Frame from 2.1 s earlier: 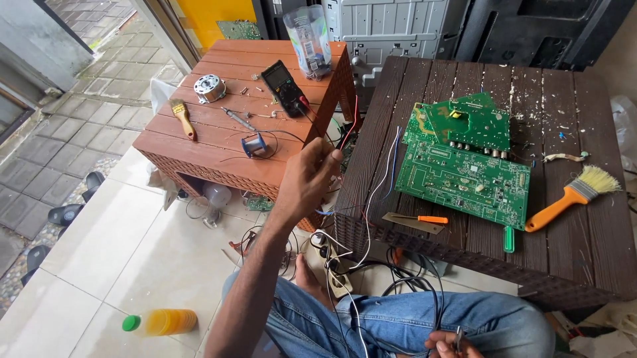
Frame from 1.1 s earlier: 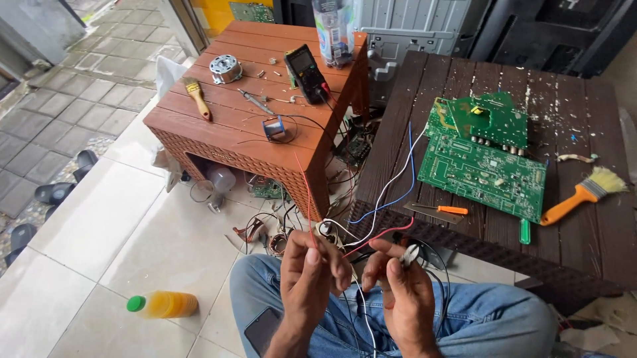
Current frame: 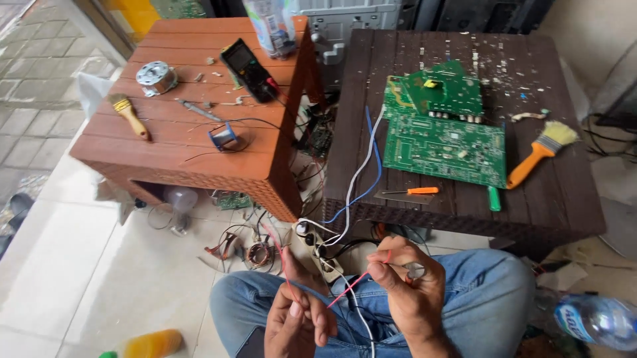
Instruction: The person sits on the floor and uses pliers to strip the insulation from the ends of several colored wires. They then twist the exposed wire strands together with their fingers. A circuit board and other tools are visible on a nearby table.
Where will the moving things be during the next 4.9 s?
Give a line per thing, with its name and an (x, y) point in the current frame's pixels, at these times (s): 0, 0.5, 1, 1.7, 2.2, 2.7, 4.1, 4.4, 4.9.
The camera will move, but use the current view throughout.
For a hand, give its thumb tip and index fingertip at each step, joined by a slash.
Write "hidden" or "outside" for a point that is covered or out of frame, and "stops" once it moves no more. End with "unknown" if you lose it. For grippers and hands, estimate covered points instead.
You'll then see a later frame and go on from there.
thin red wire: (348, 288) (402, 232) (385, 268) (350, 253) (362, 259) (369, 273) (360, 273) (357, 271) (356, 291)
orange-handled cutting pliers: (409, 271) (422, 246) (416, 275) (399, 268) (390, 301) (379, 293) (383, 287) stops
right hand: (370, 266)/(372, 261) (398, 237)/(401, 240) (386, 263)/(385, 261) (381, 265)/(370, 254) (372, 296)/(369, 254) (366, 292)/(356, 254) (365, 286)/(354, 279) (362, 291)/(370, 297) (364, 287)/(352, 299)

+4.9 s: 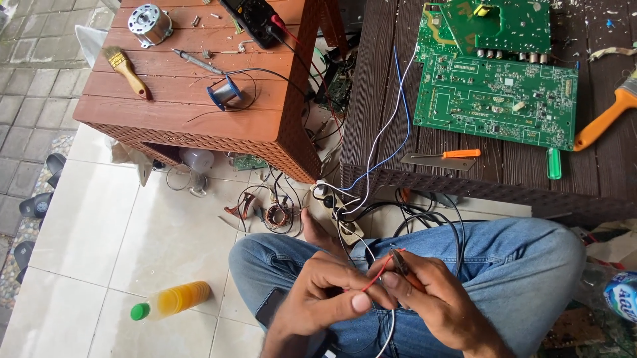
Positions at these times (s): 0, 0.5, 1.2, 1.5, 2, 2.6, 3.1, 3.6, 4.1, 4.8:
thin red wire: (374, 279) (366, 252) (373, 268) (373, 272) (359, 270) (347, 269) (344, 265) stops
orange-handled cutting pliers: (405, 271) (401, 273) (398, 269) (390, 261) (393, 270) (383, 270) (384, 268) (385, 268) (386, 275) (389, 272)
left hand: (370, 298)/(383, 299) (401, 272)/(372, 268) (399, 256)/(358, 279) (395, 254)/(357, 281) (383, 259)/(354, 282) (352, 263)/(347, 282) (359, 253)/(349, 274) (357, 245)/(353, 271) (361, 239)/(360, 271) (354, 239)/(353, 267)
right hand: (384, 274)/(370, 282) (383, 274)/(385, 279) (380, 271)/(386, 284) (382, 260)/(390, 282) (376, 275)/(383, 289) (375, 286)/(370, 291) (385, 283)/(379, 289) (390, 279)/(368, 281) (392, 278)/(369, 275) (395, 274)/(375, 271)

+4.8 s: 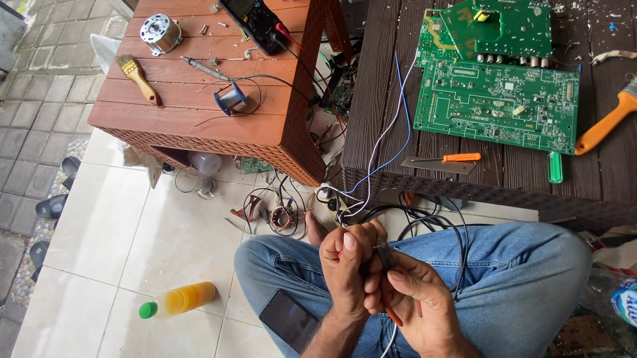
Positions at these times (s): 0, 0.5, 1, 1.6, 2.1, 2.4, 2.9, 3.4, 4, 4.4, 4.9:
thin red wire: (338, 258) (356, 284) (360, 289) (376, 264) (334, 252) (370, 252) (383, 240) (388, 234) (377, 231) (385, 235) (391, 229)
orange-handled cutting pliers: (386, 271) (433, 229) (432, 254) (416, 265) (494, 234) (404, 258) (411, 245) (422, 239) (430, 244) (425, 238) (432, 235)
left hand: (349, 235)/(349, 263) (326, 248)/(318, 268) (314, 235)/(326, 259) (357, 259)/(359, 277) (348, 243)/(352, 253) (383, 245)/(380, 254) (396, 233)/(392, 236) (401, 230)/(388, 240) (386, 233)/(412, 257) (421, 245)/(410, 209) (433, 228)/(424, 204)
right hand: (391, 272)/(373, 269) (424, 248)/(417, 236) (407, 257)/(405, 255) (393, 266)/(392, 268) (474, 244)/(458, 226) (390, 263)/(381, 233) (394, 243)/(387, 216) (403, 237)/(396, 245) (408, 241)/(417, 265) (423, 237)/(417, 236) (430, 229)/(425, 220)

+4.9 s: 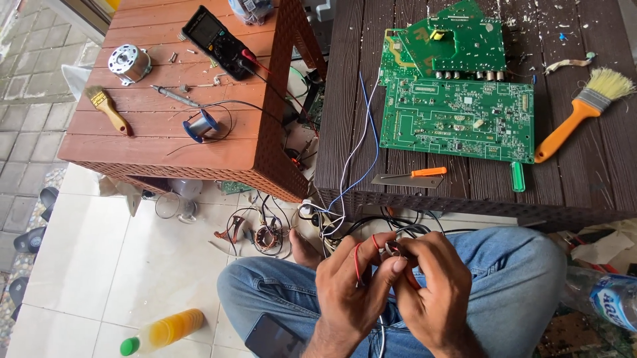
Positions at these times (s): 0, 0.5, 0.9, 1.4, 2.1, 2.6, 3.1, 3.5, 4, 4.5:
thin red wire: (358, 261) (392, 251) (394, 237) (334, 253) (396, 290) (498, 294) (460, 287) (493, 265) (403, 294) (414, 282)
orange-handled cutting pliers: (402, 261) (405, 276) (402, 262) (547, 226) (460, 349) outside (630, 335) (546, 310) (470, 288) (480, 281)
left hand: (398, 258)/(390, 233) (409, 270)/(381, 260) (398, 259)/(379, 251) (333, 249)/(332, 259) (362, 236)/(371, 241) unknown
right hand: (399, 255)/(394, 245) (386, 277)/(407, 292) (398, 276)/(397, 280) (546, 230)/(531, 214) (432, 340)/(407, 331) (607, 310)/(565, 313) (620, 302)/(584, 324) (591, 321)/(596, 310) (449, 284)/(447, 316) (454, 281)/(442, 282)

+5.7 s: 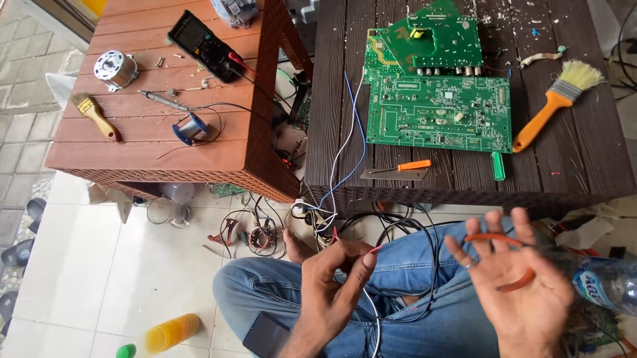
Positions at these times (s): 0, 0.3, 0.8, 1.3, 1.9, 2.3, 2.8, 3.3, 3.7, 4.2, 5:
thin red wire: (372, 251) (379, 255) (387, 265) (394, 265) (392, 272) (398, 275) (368, 264) (399, 286) (384, 283) (379, 283) (383, 258)
orange-handled cutting pliers: (518, 257) (423, 282) (406, 269) (403, 269) (405, 274) (403, 281) (417, 257) (453, 272) (436, 281) (428, 282) (432, 265)
left hand: (371, 255)/(371, 264) (380, 261)/(379, 263) (387, 271)/(388, 268) (390, 272)/(391, 266) (406, 280)/(386, 291) (401, 290)/(385, 299) (386, 302)/(373, 309) (376, 280)/(370, 290) (400, 297)/(392, 293) (391, 294)/(387, 289) (381, 267)/(380, 262)
right hand: (524, 252)/(511, 218) (407, 265)/(395, 255) (398, 261)/(384, 231) (400, 266)/(377, 241) (393, 276)/(369, 248) (385, 286)/(366, 241) (412, 249)/(391, 233) (412, 262)/(400, 252) (385, 287)/(382, 272) (378, 289)/(374, 270) (399, 254)/(399, 244)

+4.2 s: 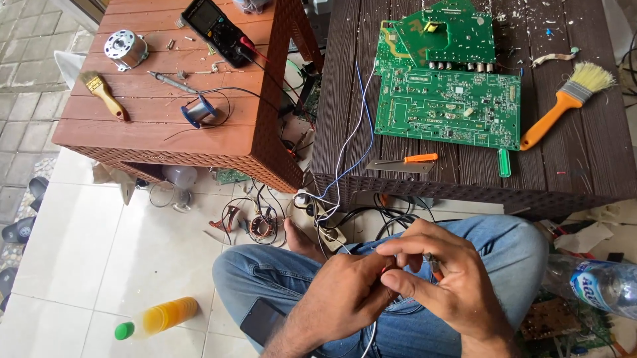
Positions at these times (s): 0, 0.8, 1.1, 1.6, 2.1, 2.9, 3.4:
thin red wire: (385, 268) (391, 244) (402, 249) (401, 248) (402, 247) (397, 283) (385, 265)
orange-handled cutting pliers: (435, 268) (438, 255) (413, 250) (413, 255) (415, 255) (444, 214) (432, 266)
left hand: (397, 280)/(392, 275) (389, 252)/(387, 247) (400, 257)/(398, 249) (396, 256)/(396, 249) (398, 254)/(400, 246) (387, 273)/(390, 285) (372, 270)/(375, 281)
right hand: (385, 273)/(382, 254) (405, 242)/(405, 234) (394, 244)/(390, 231) (401, 254)/(386, 235) (406, 254)/(386, 233) (417, 219)/(405, 213) (389, 275)/(382, 252)

